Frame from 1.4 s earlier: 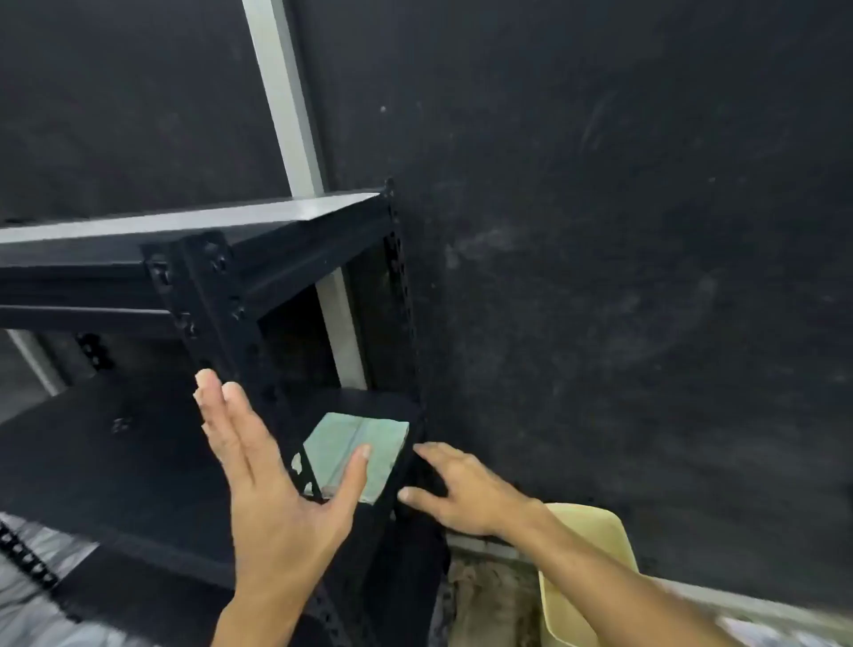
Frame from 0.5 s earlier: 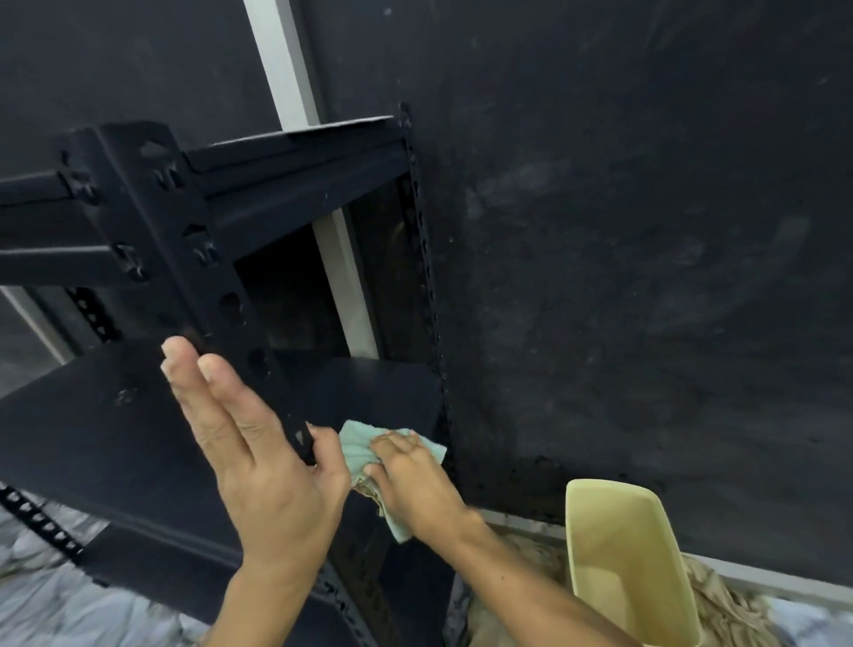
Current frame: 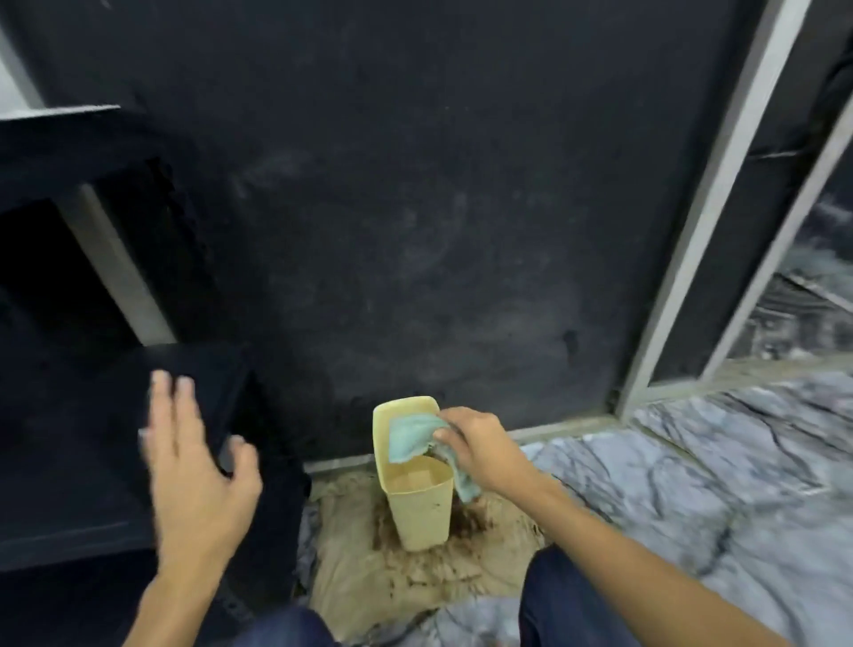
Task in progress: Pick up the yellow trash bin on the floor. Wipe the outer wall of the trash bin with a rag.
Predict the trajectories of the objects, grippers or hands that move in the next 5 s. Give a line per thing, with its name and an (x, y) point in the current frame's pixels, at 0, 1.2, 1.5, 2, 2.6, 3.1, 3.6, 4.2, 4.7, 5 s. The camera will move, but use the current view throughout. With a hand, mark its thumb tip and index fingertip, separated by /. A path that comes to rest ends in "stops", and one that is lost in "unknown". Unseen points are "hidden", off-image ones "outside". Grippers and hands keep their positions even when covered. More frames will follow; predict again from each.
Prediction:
light green rag: (429, 443) (488, 428) (445, 433) (448, 437) (446, 423) (455, 436) (423, 415) (477, 456) (482, 432) (460, 418)
yellow plastic trash bin: (416, 478) (426, 470) (430, 468) (428, 474) (427, 477) (421, 482) (430, 483) (427, 469) (429, 469) (435, 474)
left hand: (238, 432)/(177, 381) (417, 477)/(421, 463) (419, 461)/(415, 450) (417, 476)/(415, 456) (426, 493)/(413, 473) (415, 495)/(408, 477) (423, 494)/(411, 465) (423, 419)/(423, 428) (426, 453)/(423, 452) (423, 480)/(423, 458)
right hand: (440, 427)/(437, 426) (493, 444)/(482, 449) (434, 466)/(436, 442) (431, 470)/(425, 450) (419, 448)/(412, 431) (459, 452)/(460, 443) (397, 437)/(396, 419) (481, 475)/(481, 466) (492, 453)/(485, 442) (448, 439)/(442, 429)

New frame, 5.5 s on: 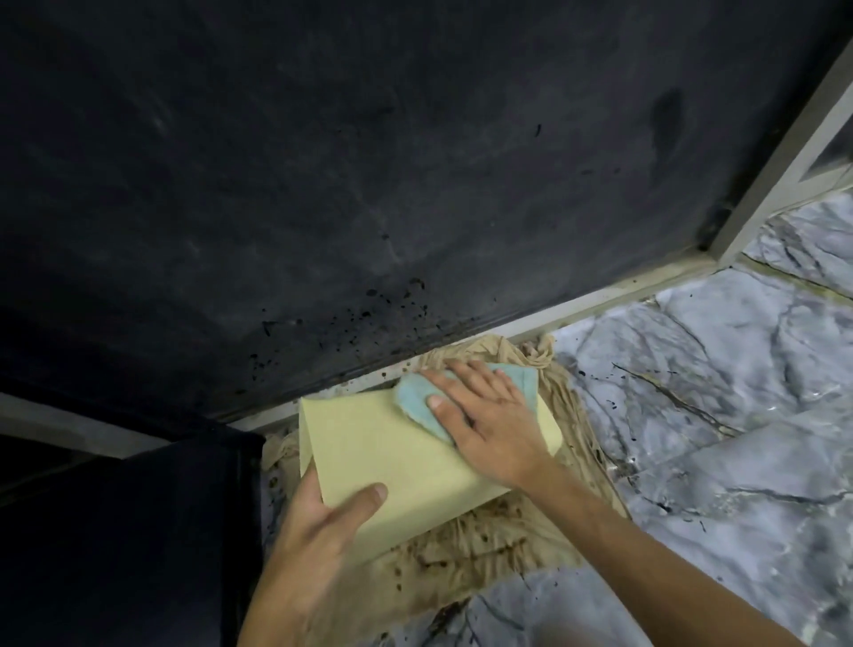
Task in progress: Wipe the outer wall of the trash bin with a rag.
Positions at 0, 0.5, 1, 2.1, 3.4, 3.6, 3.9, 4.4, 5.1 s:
light green rag: (460, 398) (435, 404) (472, 399) (446, 426) (485, 407) (376, 405) (467, 374) (387, 402) (536, 396)
yellow plastic trash bin: (416, 464) (419, 460) (398, 482) (417, 457) (417, 453) (428, 458) (416, 459) (427, 463) (427, 449)
left hand: (382, 489)/(370, 447) (399, 502)/(381, 450) (393, 523)/(374, 481) (415, 504)/(392, 458) (420, 526)/(396, 452) (427, 526)/(393, 439) (426, 524)/(403, 457) (431, 529)/(401, 450) (354, 363)/(358, 369)
right hand: (438, 394)/(427, 364) (407, 412)/(402, 372) (473, 411)/(460, 373) (450, 410)/(425, 393) (455, 415)/(449, 381) (351, 418)/(338, 382) (473, 373)/(475, 354) (369, 410)/(362, 370) (540, 389)/(541, 386)

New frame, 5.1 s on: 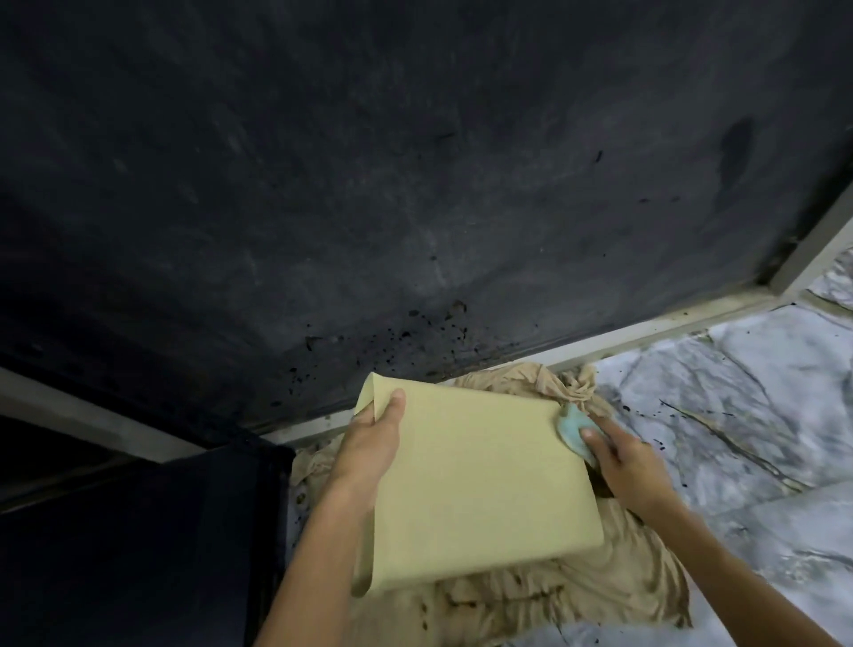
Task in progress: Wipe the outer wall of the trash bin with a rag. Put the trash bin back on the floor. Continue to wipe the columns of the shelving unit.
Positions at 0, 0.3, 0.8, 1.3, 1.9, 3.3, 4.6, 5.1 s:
light green rag: (580, 432) (629, 419) (570, 408) (496, 428) (415, 429) (733, 482) hidden outside
yellow plastic trash bin: (469, 483) (454, 462) (450, 502) (449, 497) (456, 498) (384, 447) (333, 441) (333, 441)
left hand: (399, 387)/(400, 392) (424, 442)/(435, 428) (428, 478)/(445, 483) (425, 493)/(427, 475) (437, 505)/(445, 481) (357, 538)/(364, 560) unknown
right hand: (586, 425)/(585, 421) (652, 398)/(629, 400) (586, 381)/(557, 354) (479, 420)/(468, 389) (406, 421)/(383, 385) (780, 459)/(736, 452) unknown

